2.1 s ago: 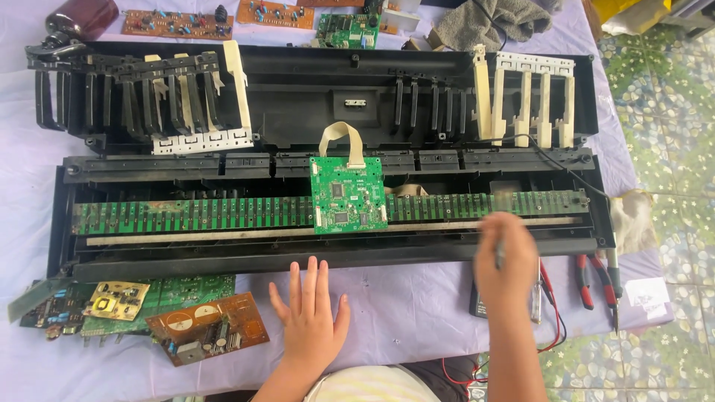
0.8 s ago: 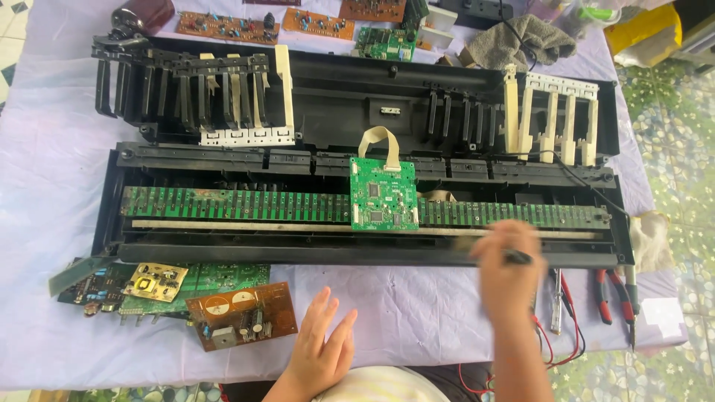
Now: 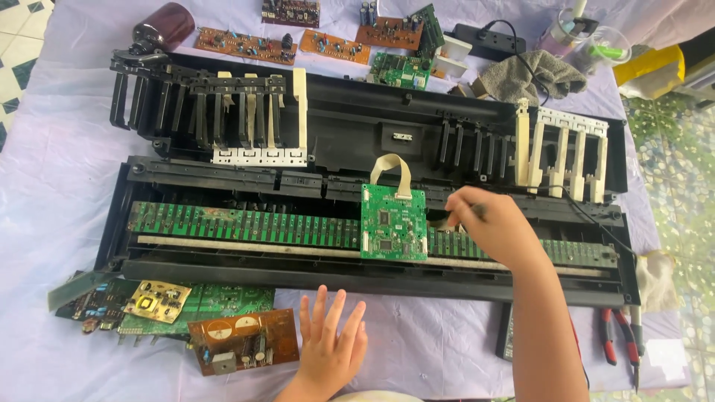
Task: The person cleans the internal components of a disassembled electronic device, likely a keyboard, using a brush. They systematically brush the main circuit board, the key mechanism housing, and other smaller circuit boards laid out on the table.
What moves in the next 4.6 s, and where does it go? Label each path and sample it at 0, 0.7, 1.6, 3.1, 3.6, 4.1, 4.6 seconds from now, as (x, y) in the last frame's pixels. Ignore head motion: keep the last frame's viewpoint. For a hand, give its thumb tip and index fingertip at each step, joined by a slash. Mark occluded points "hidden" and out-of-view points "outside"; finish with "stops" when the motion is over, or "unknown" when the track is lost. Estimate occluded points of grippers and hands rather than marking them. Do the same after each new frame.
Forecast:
small dark-handled paintbrush: (456, 214) (411, 145) (343, 133) (376, 124) (405, 88) (390, 99) (468, 102)
left hand: (360, 325)/(362, 307) (360, 322)/(362, 303) (357, 317)/(358, 295) stops
right hand: (457, 204)/(446, 217) (399, 145)/(404, 159) (333, 122)/(343, 142) (365, 131)/(367, 136) (402, 76)/(397, 88) (390, 88)/(381, 97) (465, 98)/(456, 100)

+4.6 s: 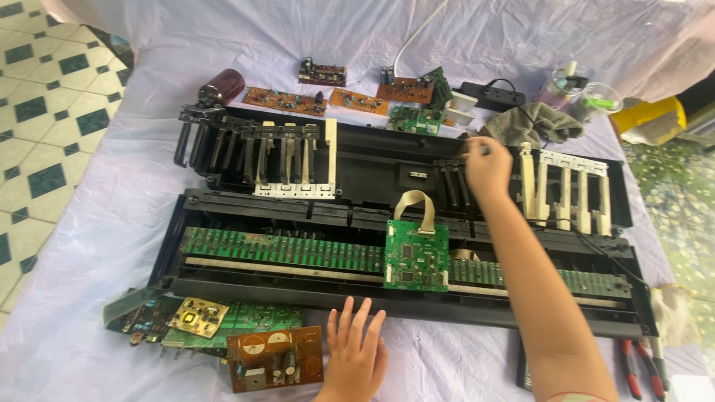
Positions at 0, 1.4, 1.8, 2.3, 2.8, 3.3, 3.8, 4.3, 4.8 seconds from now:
small dark-handled paintbrush: (477, 145) (537, 279) (556, 312) (564, 313) (566, 322) (540, 323) (567, 322) (626, 326) (586, 268)
right hand: (474, 142)/(466, 144) (543, 278)/(523, 273) (581, 311)/(560, 308) (571, 316)/(556, 305) (595, 310)/(572, 316) (539, 302)/(521, 324) (573, 309)/(556, 308) (647, 301)/(628, 332) (596, 253)/(573, 262)

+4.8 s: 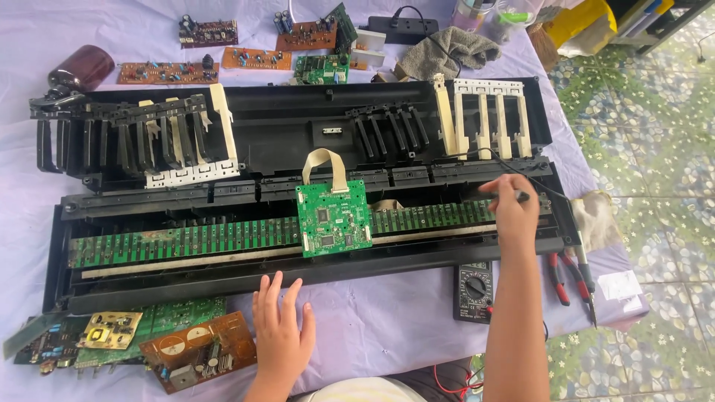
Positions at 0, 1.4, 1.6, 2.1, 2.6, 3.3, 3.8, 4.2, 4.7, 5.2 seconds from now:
small dark-handled paintbrush: (498, 195) (494, 159) (514, 162) (594, 159) (571, 167) (483, 167) (464, 180) (426, 216) (417, 246) (390, 295)
right hand: (506, 178)/(486, 192) (497, 147)/(484, 152) (509, 151)/(498, 159) (618, 136)/(588, 151) (589, 151)/(571, 160) (475, 151)/(471, 165) (456, 159)/(445, 178) (425, 206)/(411, 224) (404, 226)/(406, 255) (381, 295)/(385, 316)

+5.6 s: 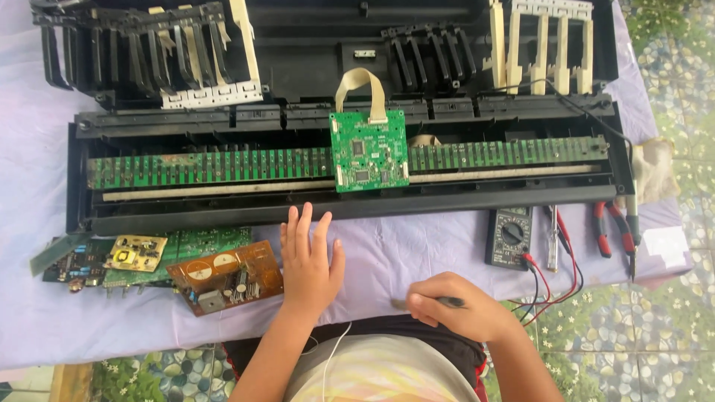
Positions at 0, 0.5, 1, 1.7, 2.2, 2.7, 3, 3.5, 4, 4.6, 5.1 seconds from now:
small dark-handled paintbrush: (428, 303) (409, 281) (488, 213) (407, 213) (314, 204) (467, 197) (417, 207) (240, 165) (261, 119) (289, 22) (316, 12)
left hand: (334, 241)/(328, 217) (324, 245)/(328, 220) (324, 244)/(327, 214) (328, 252)/(328, 229) (311, 269)/(322, 264) (322, 252)/(320, 231) (326, 245)/(317, 220) (326, 245)/(321, 222) (331, 248)/(324, 222) stops
right hand: (409, 296)/(431, 324) (397, 269)/(392, 296) (477, 194)/(461, 210) (414, 198)/(398, 217) (301, 192)/(312, 222) (458, 175)/(453, 199) (405, 196)/(401, 224) (210, 167)/(241, 179) (234, 123)/(268, 136) (267, 10)/(288, 39) (290, 5)/(300, 12)

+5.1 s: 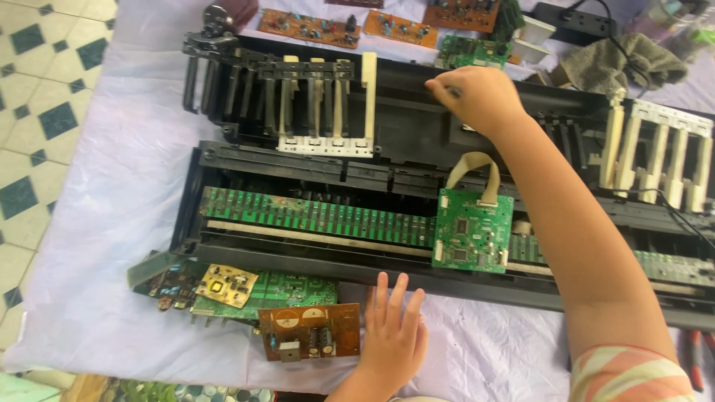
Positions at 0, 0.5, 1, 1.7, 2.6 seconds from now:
small dark-handled paintbrush: (452, 93) (406, 108) (411, 83) (685, 261) outside
right hand: (431, 84)/(433, 88) (389, 108)/(379, 112) (398, 79)/(406, 84) (708, 266)/(675, 252) outside

